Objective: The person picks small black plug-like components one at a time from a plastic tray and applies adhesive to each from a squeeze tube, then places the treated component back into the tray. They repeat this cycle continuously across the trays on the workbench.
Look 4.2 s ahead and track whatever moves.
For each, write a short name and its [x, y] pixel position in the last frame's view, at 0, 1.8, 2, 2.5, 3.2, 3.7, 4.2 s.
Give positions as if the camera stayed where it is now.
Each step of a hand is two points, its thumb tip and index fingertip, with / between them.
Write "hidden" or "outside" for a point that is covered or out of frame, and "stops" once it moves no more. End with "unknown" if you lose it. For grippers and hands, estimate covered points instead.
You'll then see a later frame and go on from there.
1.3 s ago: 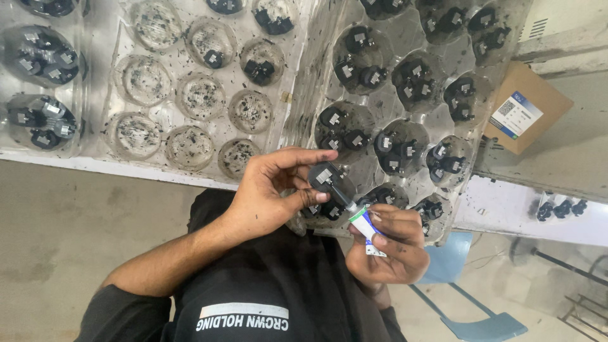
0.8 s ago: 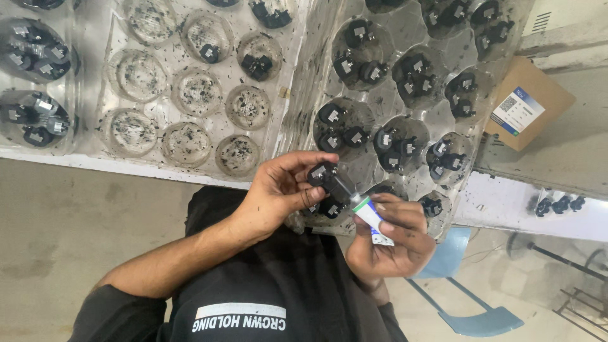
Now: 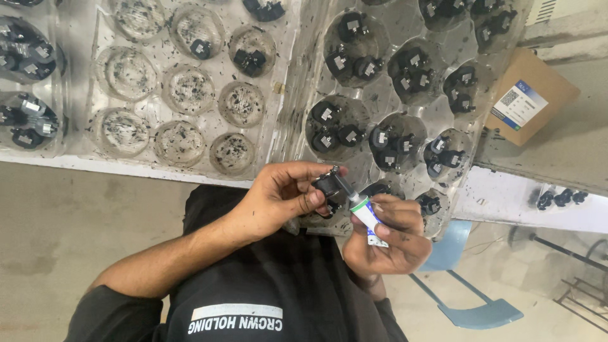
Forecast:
white and blue adhesive squeeze tube: [368, 219] [385, 221] [376, 214] [393, 211] [372, 227] [367, 232] [368, 235]
small black plug-like component: [200, 48] [200, 48] [204, 47] [215, 43] [319, 173] [325, 179] [330, 185]
right hand: [353, 212]/[387, 227] [374, 219]/[404, 229] [366, 215]/[397, 222] [384, 211]/[413, 219] [360, 219]/[398, 234] [354, 222]/[385, 241] [357, 224]/[386, 245]

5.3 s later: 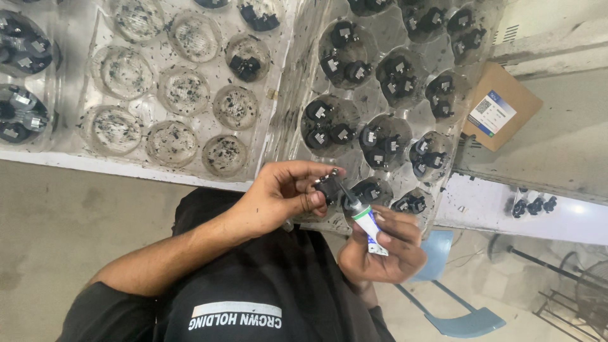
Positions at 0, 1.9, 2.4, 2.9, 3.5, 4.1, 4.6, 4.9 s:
white and blue adhesive squeeze tube: [369, 227] [386, 243] [381, 228] [361, 219] [316, 274] [358, 217] [414, 241] [437, 245]
small black plug-like component: [238, 66] [238, 66] [238, 66] [241, 81] [245, 102] [299, 149] [364, 188] [393, 201]
right hand: [357, 217]/[385, 234] [377, 241]/[402, 249] [372, 226]/[398, 233] [350, 219]/[379, 225] [293, 280]/[322, 267] [357, 227]/[382, 226] [398, 235]/[435, 246] [418, 240]/[456, 253]

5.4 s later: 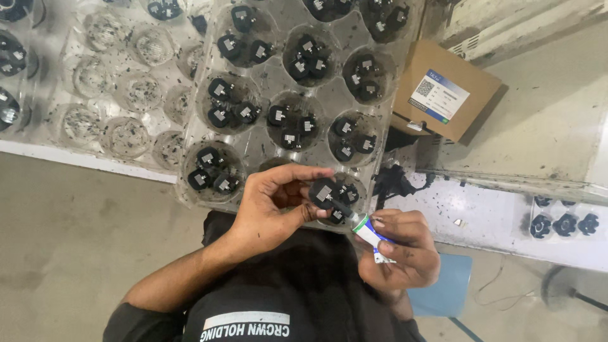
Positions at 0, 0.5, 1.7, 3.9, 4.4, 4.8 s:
white and blue adhesive squeeze tube: [371, 237] [385, 238] [391, 223] [288, 214] [261, 205] [282, 211]
small black plug-like component: [325, 193] [334, 193] [346, 197] hidden hidden hidden
small black plug-like component: [202, 68] [202, 68] [202, 68] [202, 68] [205, 60] [207, 54]
left hand: [321, 209]/[329, 174] [330, 210]/[339, 175] [338, 208]/[348, 184] unknown
right hand: [365, 232]/[389, 240] [377, 237]/[400, 242] [373, 218]/[407, 227] [278, 212]/[303, 221] [254, 204]/[276, 208] [272, 209]/[300, 216]

